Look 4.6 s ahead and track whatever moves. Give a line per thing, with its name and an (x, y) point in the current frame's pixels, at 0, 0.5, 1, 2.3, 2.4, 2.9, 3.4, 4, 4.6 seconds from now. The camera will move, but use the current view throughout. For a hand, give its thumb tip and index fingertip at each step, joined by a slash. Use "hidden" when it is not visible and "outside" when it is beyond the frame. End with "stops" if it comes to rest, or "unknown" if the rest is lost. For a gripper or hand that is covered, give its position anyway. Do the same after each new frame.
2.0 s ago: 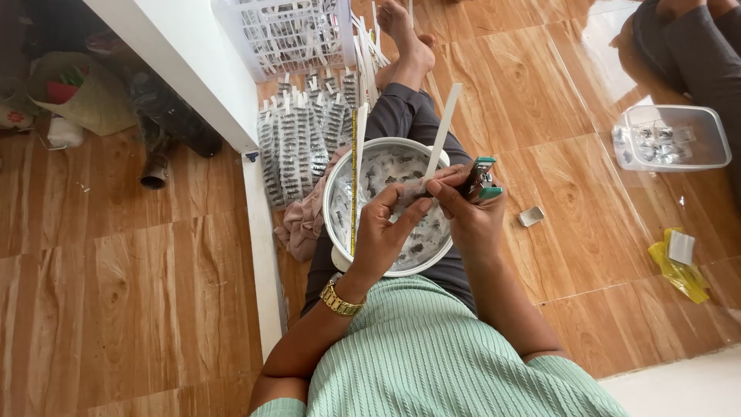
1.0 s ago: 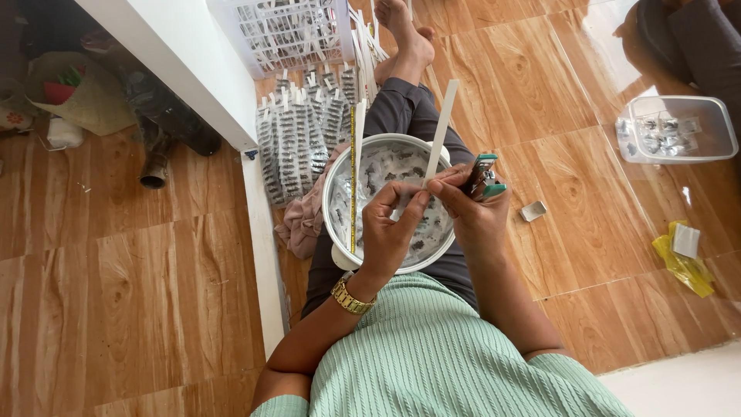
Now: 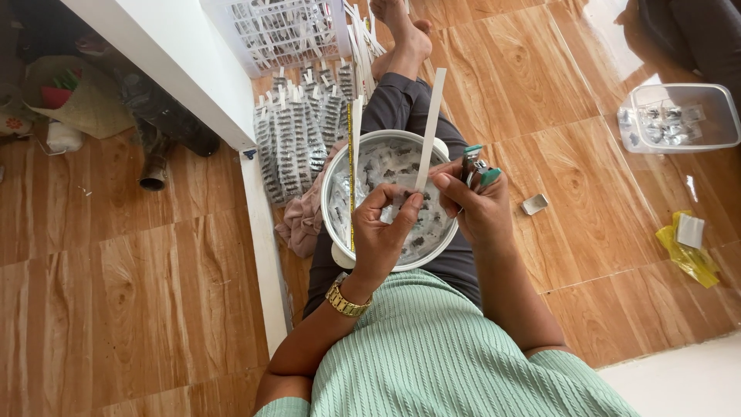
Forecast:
green and metal stapler: (477, 169) (466, 176) (450, 194) (453, 204) (451, 206) (459, 171) (450, 195) (446, 205) (444, 209)
white cardboard strip with small packets: (431, 131) (436, 133) (444, 138) (451, 143) (455, 146) (439, 141) (438, 138) (451, 147) (451, 153)
left hand: (419, 197)/(418, 200) (419, 199)/(415, 201) (422, 203)/(416, 202) (426, 212)/(418, 210) (427, 214)/(422, 210) (420, 207)/(417, 204) (420, 205)/(415, 202) (424, 214)/(420, 207) (433, 228)/(416, 197)
right hand: (436, 178)/(435, 176) (479, 184)/(459, 173) (441, 212)/(439, 181) (447, 221)/(444, 193) (445, 222)/(443, 194) (476, 182)/(455, 159) (452, 209)/(446, 175) (445, 211)/(437, 188) (446, 216)/(440, 195)

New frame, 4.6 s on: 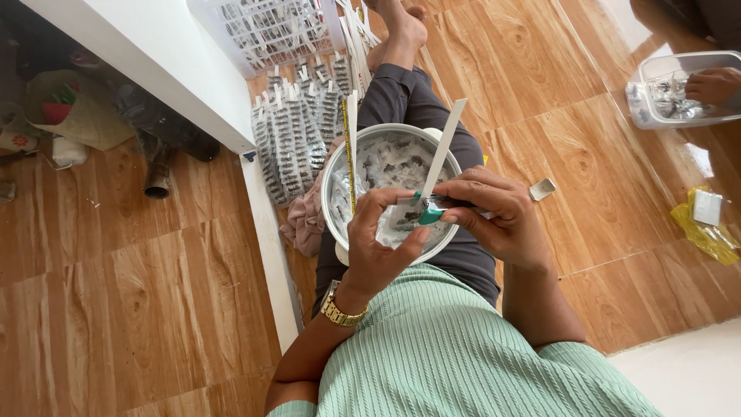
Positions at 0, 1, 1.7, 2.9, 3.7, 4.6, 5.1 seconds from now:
green and metal stapler: (438, 207) (428, 184) (400, 191) (456, 170) (481, 161) (480, 163) (484, 167)
white cardboard strip with small packets: (442, 149) (415, 131) (312, 127) (399, 121) (420, 118) (429, 126) (431, 125)
left hand: (428, 228)/(409, 196) (419, 198)/(386, 153) (329, 182)/(306, 157) (402, 179)/(402, 176) (413, 182)/(411, 184) (420, 186)/(409, 161) (417, 177)/(419, 180)
right hand: (440, 215)/(433, 193) (426, 190)/(422, 173) (393, 206)/(397, 191) (420, 179)/(418, 176) (426, 181)/(432, 170) (423, 167)/(436, 168) (426, 170)/(436, 169)

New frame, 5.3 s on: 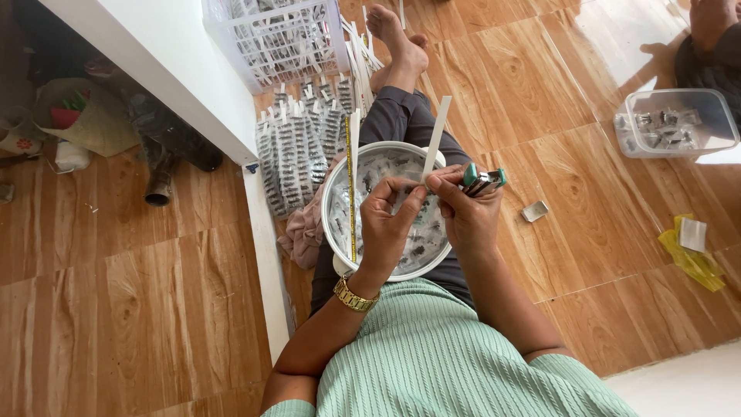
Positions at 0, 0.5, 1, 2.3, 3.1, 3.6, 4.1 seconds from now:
green and metal stapler: (482, 180) (481, 176) (472, 177) (458, 195) (453, 204) (452, 206) (453, 210)
white cardboard strip with small packets: (435, 140) (437, 139) (427, 138) (447, 157) (455, 165) (455, 166) (456, 175)
left hand: (423, 189)/(420, 189) (425, 192)/(422, 192) (418, 189)/(415, 191) (428, 201)/(422, 199) (434, 209)/(426, 204) (433, 209)/(425, 206) (439, 223)/(423, 188)
right hand: (428, 180)/(440, 181) (429, 180)/(440, 180) (471, 172)/(456, 158) (442, 218)/(449, 176) (437, 226)/(444, 194) (437, 224)/(444, 194) (439, 228)/(446, 200)

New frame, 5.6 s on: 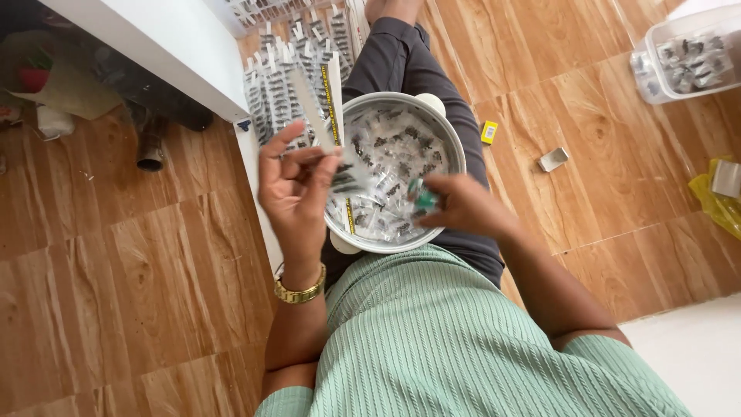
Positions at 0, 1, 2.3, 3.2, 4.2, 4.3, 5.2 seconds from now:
green and metal stapler: (423, 197) (402, 170) (464, 174) (525, 154) (527, 138) (527, 139) (521, 133)
white cardboard strip with small packets: (315, 116) (349, 129) (393, 110) (442, 109) (469, 119) (469, 120) (463, 110)
left hand: (337, 161)/(300, 127) (338, 166)/(341, 148) (403, 158)/(409, 158) (446, 177)/(454, 140) (446, 173)/(448, 171) (446, 167)/(449, 168) (447, 168)/(442, 164)
right hand: (415, 227)/(426, 200) (414, 170)/(392, 157) (424, 166)/(424, 160) (441, 168)/(455, 160) (446, 149)/(465, 142) stops

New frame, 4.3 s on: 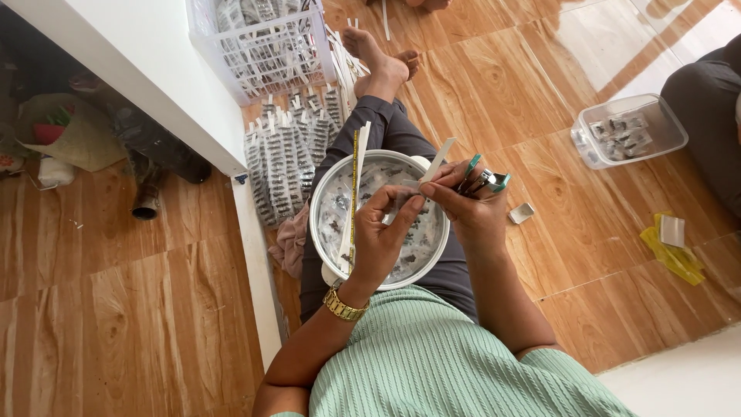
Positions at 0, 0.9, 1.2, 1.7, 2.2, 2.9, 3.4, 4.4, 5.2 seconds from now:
green and metal stapler: (482, 180) (477, 176) (465, 178) (451, 177) (449, 187) (442, 204) (441, 210) (422, 195) (423, 193)
white cardboard strip with small packets: (435, 164) (431, 158) (422, 154) (426, 156) (430, 160) (441, 170) (447, 181) (428, 168) (349, 161)
left hand: (419, 198)/(422, 200) (421, 201)/(417, 199) (412, 197)/(411, 198) (416, 199)/(410, 199) (418, 201)/(412, 203) (423, 213)/(417, 208) (435, 225)/(420, 203) (418, 217)/(383, 165) (342, 185)/(320, 156)
right hand: (420, 188)/(434, 183) (423, 191)/(436, 182) (484, 161)/(446, 171) (461, 186)/(449, 170) (451, 197)/(443, 177) (439, 215)/(436, 196) (442, 216)/(442, 200) (421, 202)/(424, 189) (420, 204)/(425, 191)

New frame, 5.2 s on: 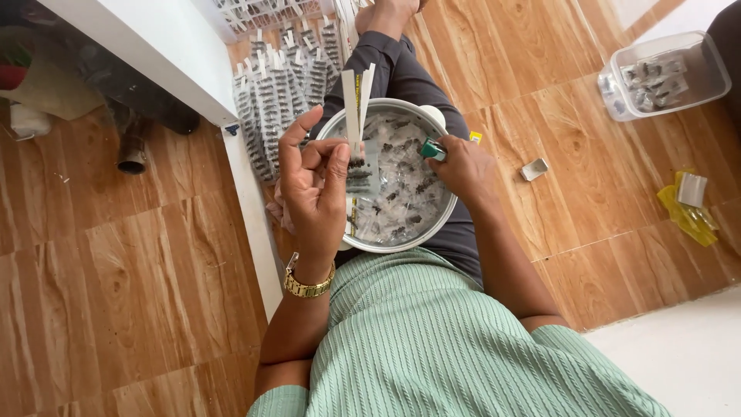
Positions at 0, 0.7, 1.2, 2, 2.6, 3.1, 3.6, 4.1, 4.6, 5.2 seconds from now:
green and metal stapler: (433, 149) (433, 147) (443, 138) (453, 162) (468, 146) (477, 149) (486, 148) (490, 144) (504, 133) (463, 154)
white cardboard strip with small packets: (352, 118) (357, 124) (356, 118) (425, 129) (408, 119) (426, 133) (423, 129) (431, 130) (431, 125) (434, 131)
left hand: (344, 148)/(316, 112) (344, 153)/(324, 121) (344, 152)/(366, 150) (420, 181)/(425, 171) (414, 172)/(413, 143) (415, 170)/(391, 130) (423, 165)/(421, 170) (422, 166)/(420, 172) (421, 165)/(419, 170) (422, 172)/(420, 173)
right hand: (430, 162)/(436, 146) (425, 161)/(437, 156) (435, 153)/(442, 152) (419, 185)/(431, 182) (417, 164)/(429, 158) (418, 160)/(433, 162) (427, 151)/(438, 154) (430, 151)/(447, 150) (468, 131)/(458, 133) (458, 181)/(451, 137)

